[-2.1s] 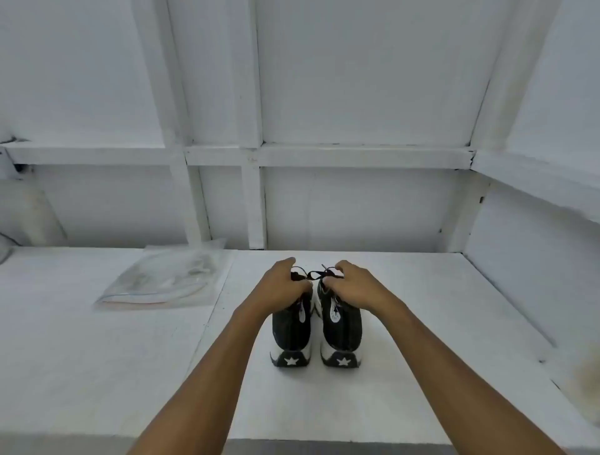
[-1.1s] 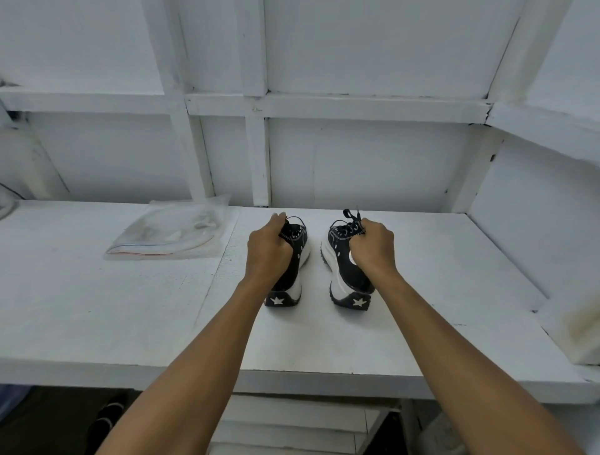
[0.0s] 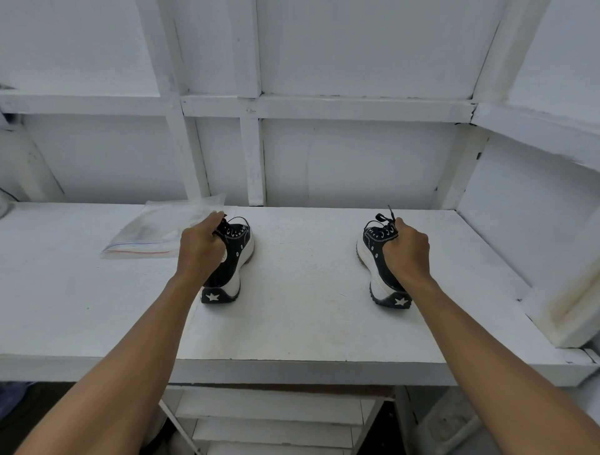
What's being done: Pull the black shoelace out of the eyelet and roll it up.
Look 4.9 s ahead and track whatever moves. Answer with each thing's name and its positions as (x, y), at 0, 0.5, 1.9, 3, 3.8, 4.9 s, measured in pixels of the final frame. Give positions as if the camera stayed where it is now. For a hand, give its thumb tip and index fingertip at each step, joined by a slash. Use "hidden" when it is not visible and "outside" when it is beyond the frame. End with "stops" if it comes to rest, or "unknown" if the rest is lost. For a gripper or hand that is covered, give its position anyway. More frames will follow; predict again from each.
black high-top sneaker: (228, 262) (229, 262) (214, 258) stops
black shoelace: (383, 226) (374, 232) (421, 213) (357, 180) (361, 177) (358, 171)
left hand: (204, 238)/(223, 214) (210, 238)/(226, 227) (391, 230)/(386, 237) (367, 213)/(369, 220) (366, 208)/(366, 213) (364, 211)/(365, 213)
right hand: (404, 245)/(397, 239) (395, 242)/(390, 245) (407, 242)/(400, 237) (375, 224)/(373, 226) (386, 229)/(384, 228) (375, 228)/(375, 226)

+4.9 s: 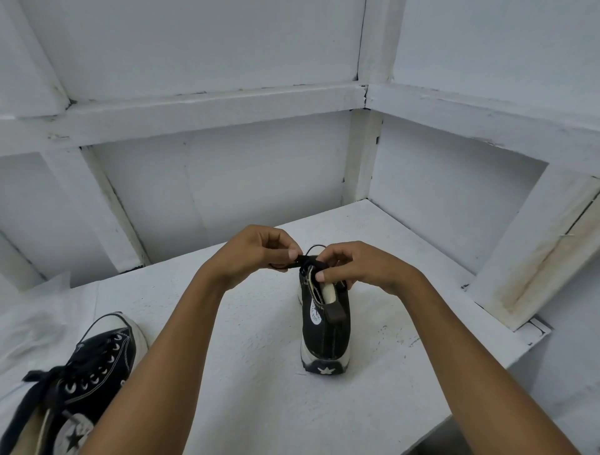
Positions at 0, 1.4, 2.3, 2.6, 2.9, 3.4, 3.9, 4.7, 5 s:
black shoelace: (302, 262) (291, 286) (326, 284) (321, 278) (301, 311) (301, 311) (301, 311) (345, 258) (356, 279)
left hand: (294, 256)/(297, 258) (287, 249)/(284, 261) (291, 242)/(293, 244) (277, 240)/(269, 252) (298, 251)/(291, 261) (321, 259)/(301, 282) (282, 282)/(278, 294) (292, 273)/(284, 287) (292, 273)/(288, 290)
right hand: (317, 275)/(315, 270) (333, 276)/(333, 270) (352, 264)/(353, 269) (344, 273)/(360, 283) (319, 251)/(332, 261) (317, 262)/(330, 273) (355, 278)/(368, 285) (348, 229)/(348, 232) (333, 247)/(333, 249)

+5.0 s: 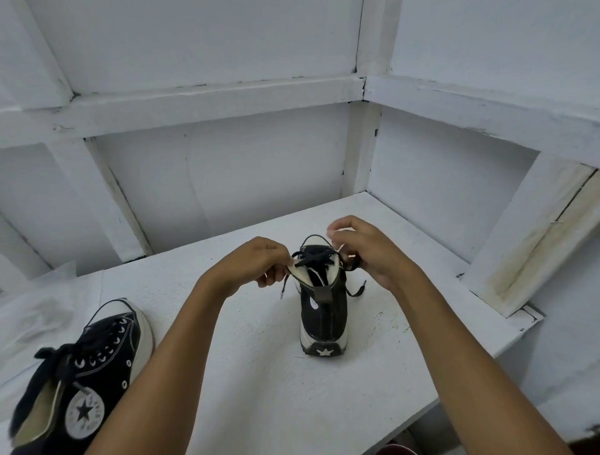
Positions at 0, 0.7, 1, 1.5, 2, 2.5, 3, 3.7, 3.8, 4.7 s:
black shoelace: (349, 262) (371, 255) (352, 276) (359, 290) (292, 244) (360, 289) (271, 250) (309, 265) (309, 265) (316, 258)
left hand: (290, 260)/(286, 276) (289, 260)/(287, 275) (291, 250)/(299, 248) (328, 261)/(328, 260) (281, 227)/(282, 233) (327, 254)/(324, 258) (261, 230)/(266, 237) (299, 251)/(294, 269) (295, 254)/(293, 270) (290, 256)/(292, 271)
right hand: (329, 234)/(329, 237) (358, 208)/(360, 218) (343, 241)/(358, 242) (338, 254)/(345, 263) (344, 254)/(352, 263) (347, 256)/(353, 262) (346, 257)/(352, 264) (316, 259)/(310, 260) (314, 263)/(311, 264) (315, 254)/(318, 259)

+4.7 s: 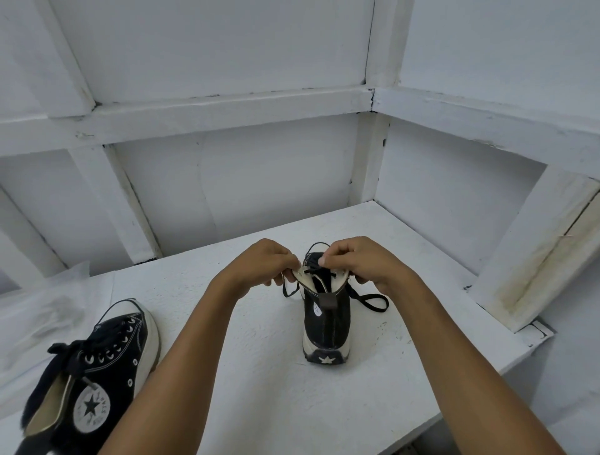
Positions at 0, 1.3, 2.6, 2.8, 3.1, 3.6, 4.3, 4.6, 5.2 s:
black shoelace: (321, 265) (335, 243) (363, 299) (363, 299) (362, 299) (316, 261) (293, 241) (325, 264) (278, 271)
left hand: (295, 263)/(297, 277) (294, 264)/(297, 277) (303, 263)/(317, 260) (317, 264)/(324, 267) (323, 269)/(322, 272) (304, 250)/(309, 248) (286, 206)/(287, 211) (329, 255)/(327, 256) (272, 238)/(269, 242)
right hand: (319, 262)/(323, 266) (342, 223)/(345, 228) (349, 268)/(354, 275) (331, 248)/(347, 269) (342, 266)/(346, 279) (344, 271)/(347, 278) (350, 271)/(352, 278) (344, 268)/(347, 274) (351, 272)/(349, 271)

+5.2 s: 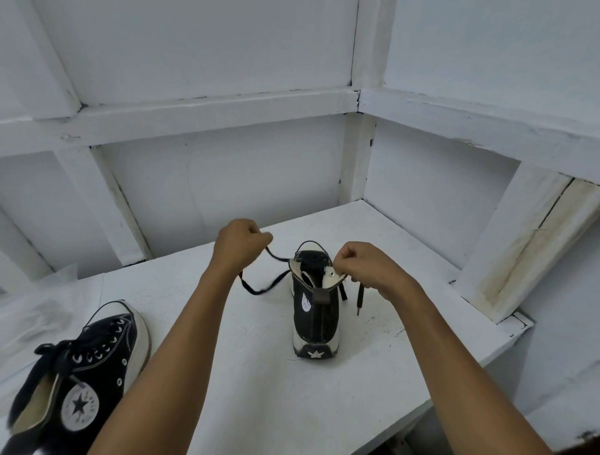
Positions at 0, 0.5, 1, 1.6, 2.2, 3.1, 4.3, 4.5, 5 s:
black shoelace: (267, 269) (302, 270) (342, 267) (338, 253) (339, 256) (356, 253) (369, 305) (368, 303) (362, 303)
left hand: (261, 237)/(258, 241) (290, 261)/(293, 265) (285, 262)/(290, 266) (286, 260)/(290, 263) (288, 259)/(290, 261) (286, 260)/(293, 260) (316, 269)/(322, 271) (315, 264)/(315, 267) (315, 262)/(315, 262)
right hand: (339, 268)/(337, 267) (315, 268)/(302, 267) (328, 245)/(335, 250) (331, 239)/(331, 242) (332, 245)/(333, 254) (360, 236)/(369, 245) (333, 263)/(342, 277) (333, 268)/(342, 273) (328, 269)/(338, 268)

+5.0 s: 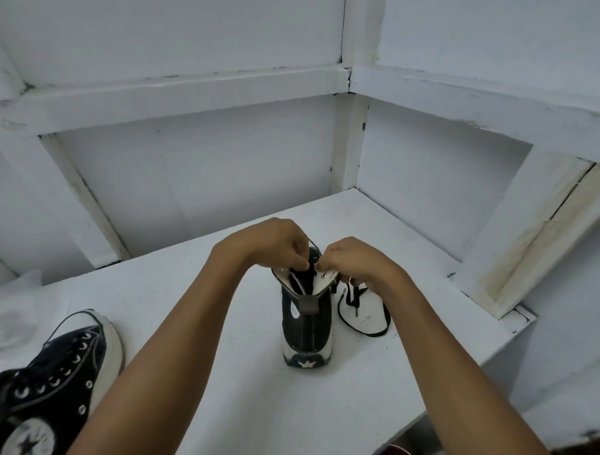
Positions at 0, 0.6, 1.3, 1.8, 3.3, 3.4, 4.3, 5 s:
black shoelace: (357, 305) (272, 247) (269, 245) (349, 307) (327, 243) (331, 255) (350, 306) (349, 305)
left hand: (304, 261)/(304, 261) (265, 232)/(268, 233) (258, 228)/(251, 231) (269, 248)/(270, 251) (286, 261)/(282, 273) (286, 260)/(282, 273) (283, 260)/(283, 272) (281, 260)/(282, 272)
right hand: (319, 268)/(330, 268) (323, 268)/(328, 271) (322, 268)/(330, 268) (321, 267)/(320, 263) (332, 235)/(335, 233) (338, 239)/(345, 240) (315, 246)/(314, 249) (293, 257)/(303, 261)

